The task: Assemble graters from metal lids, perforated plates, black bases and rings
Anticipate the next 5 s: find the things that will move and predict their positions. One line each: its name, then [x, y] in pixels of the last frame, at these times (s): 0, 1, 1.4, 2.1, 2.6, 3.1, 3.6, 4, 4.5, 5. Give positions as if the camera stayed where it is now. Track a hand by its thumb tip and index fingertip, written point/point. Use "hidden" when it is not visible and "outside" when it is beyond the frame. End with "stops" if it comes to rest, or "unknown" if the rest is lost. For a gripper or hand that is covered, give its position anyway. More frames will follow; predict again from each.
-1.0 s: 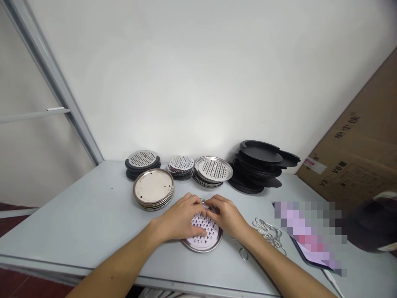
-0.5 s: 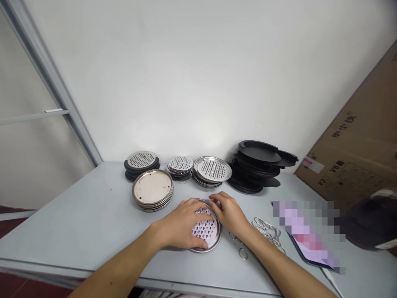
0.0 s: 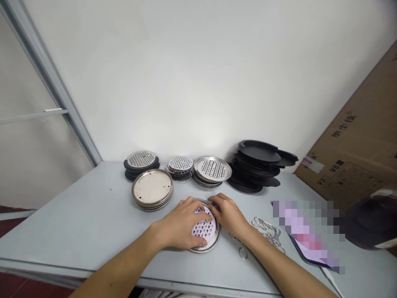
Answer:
left hand: [205, 247]/[215, 222] [206, 239]/[213, 221] [188, 201]/[196, 201] [189, 204]/[194, 205] [190, 204]/[197, 205] [190, 205]/[197, 207] [189, 206]/[196, 212] [189, 206]/[196, 212] [189, 204]/[196, 203] [190, 202]/[196, 204]
right hand: [212, 205]/[207, 202] [212, 203]/[205, 202] [211, 208]/[204, 204] [216, 212]/[198, 205] [215, 212]/[197, 206] [213, 212]/[197, 206] [213, 212]/[197, 208] [214, 213]/[197, 208] [213, 209]/[199, 202] [213, 205]/[205, 204]

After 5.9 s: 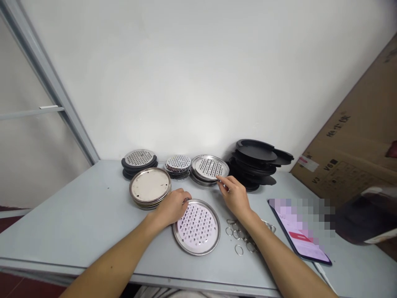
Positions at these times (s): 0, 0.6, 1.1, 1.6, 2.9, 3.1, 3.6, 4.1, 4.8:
round metal tray lid: [197, 228] [197, 228] [197, 228] [197, 228] [187, 243] [188, 244] [194, 235] hidden hidden
perforated steel cover: [210, 167] [213, 169] [205, 194] [207, 219] [203, 218] [204, 216] [198, 226] stops
left hand: [186, 201]/[192, 203] [188, 201]/[192, 202] [184, 199]/[190, 200] [189, 207]/[191, 195] [173, 248]/[195, 197] [173, 245]/[191, 191] [170, 247]/[190, 195] [171, 246]/[192, 201] [178, 251]/[196, 202]
right hand: [220, 182]/[216, 177] [232, 180]/[230, 178] [222, 189]/[223, 192] [218, 203]/[219, 208] [213, 199]/[209, 200] [215, 197]/[210, 198] [205, 204]/[204, 205] [207, 208]/[205, 212] [206, 205]/[202, 207]

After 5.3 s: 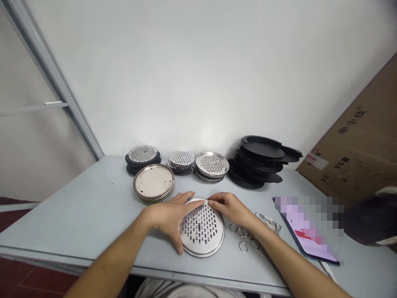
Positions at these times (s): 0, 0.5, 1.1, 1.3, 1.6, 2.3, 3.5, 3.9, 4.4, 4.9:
black plastic base: [262, 147] [262, 147] [262, 147] [262, 147] [262, 147] [262, 147] [268, 141] [220, 173] [201, 195] [199, 194]
left hand: [181, 258]/[203, 200] [185, 258]/[207, 205] [187, 257]/[206, 210] [187, 256]/[207, 210] [195, 247]/[208, 210] [206, 226]/[210, 205] [197, 194]/[203, 191] [184, 169]/[193, 172] [191, 176]/[193, 169] [188, 173]/[189, 167]
right hand: [210, 201]/[207, 206] [210, 201]/[207, 207] [208, 203]/[203, 200] [210, 203]/[204, 201] [213, 204]/[210, 202] [231, 177]/[229, 179] [264, 154]/[263, 165] [239, 181]/[247, 192] [225, 196]/[229, 209] [217, 208]/[217, 208]

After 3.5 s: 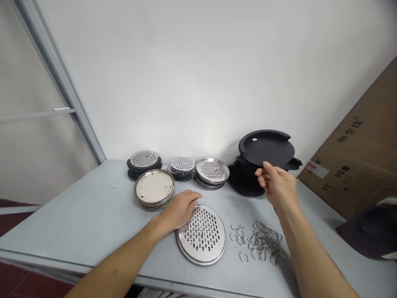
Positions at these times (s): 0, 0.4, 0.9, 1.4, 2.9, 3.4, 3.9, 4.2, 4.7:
perforated steel cover: [201, 233] [201, 233] [201, 233] [201, 233] [233, 215] [226, 224] [214, 225] [212, 226] [210, 223]
black plastic base: [267, 150] [220, 180] [202, 202] [199, 200] [194, 227] [192, 232] stops
left hand: [198, 200]/[204, 198] [184, 176]/[194, 178] [192, 182]/[194, 175] [189, 179]/[190, 173] [193, 200]/[195, 199] [194, 212]/[200, 198] [180, 255]/[197, 195] [181, 254]/[198, 197] [181, 256]/[201, 209]
right hand: [263, 162]/[262, 173] [239, 188]/[247, 200] [225, 203]/[229, 216] [217, 215]/[217, 215] [238, 191]/[237, 200] [230, 203]/[224, 200] [241, 239]/[219, 204] [238, 245]/[215, 202] [234, 249]/[211, 203]

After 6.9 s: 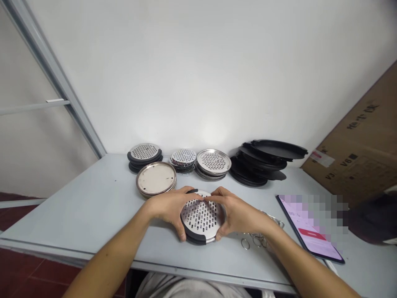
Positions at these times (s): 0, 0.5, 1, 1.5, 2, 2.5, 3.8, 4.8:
perforated steel cover: [203, 215] [203, 215] [202, 214] [205, 214] [202, 226] hidden hidden hidden
black plastic base: [194, 229] [194, 229] [192, 227] [191, 226] [196, 220] [198, 226] [201, 232] [201, 232]
left hand: [183, 244]/[206, 199] [184, 243]/[204, 197] [192, 194]/[196, 183] [196, 183]/[198, 176] [206, 200]/[211, 196] [205, 203]/[211, 198] [200, 195]/[201, 194] [238, 231]/[237, 225]
right hand: [218, 240]/[202, 200] [221, 241]/[203, 198] [215, 206]/[212, 191] [219, 207]/[210, 197] [222, 214]/[216, 203] [221, 211]/[214, 201] [242, 219]/[230, 209] [237, 203]/[236, 204]

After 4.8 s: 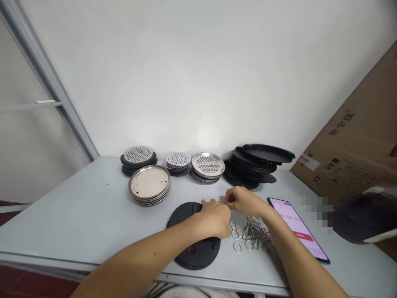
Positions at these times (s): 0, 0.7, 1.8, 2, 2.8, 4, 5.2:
metal key ring: [228, 212] [187, 191] [196, 195] [196, 196] [202, 192] [200, 199] [198, 195]
small metal clasp: [227, 204] [207, 193] [201, 195] [201, 196] [205, 194] [202, 201] [201, 199]
left hand: [230, 233]/[229, 227] [196, 197]/[194, 195] [200, 196]/[198, 200] [200, 197]/[198, 202] [196, 193]/[200, 190] [196, 198]/[202, 199] [199, 189]/[199, 195]
right hand: [230, 206]/[229, 207] [210, 192]/[206, 192] [204, 198]/[196, 193] [204, 200]/[196, 200] [207, 196]/[202, 197] [203, 200]/[201, 211] [202, 199]/[201, 210]

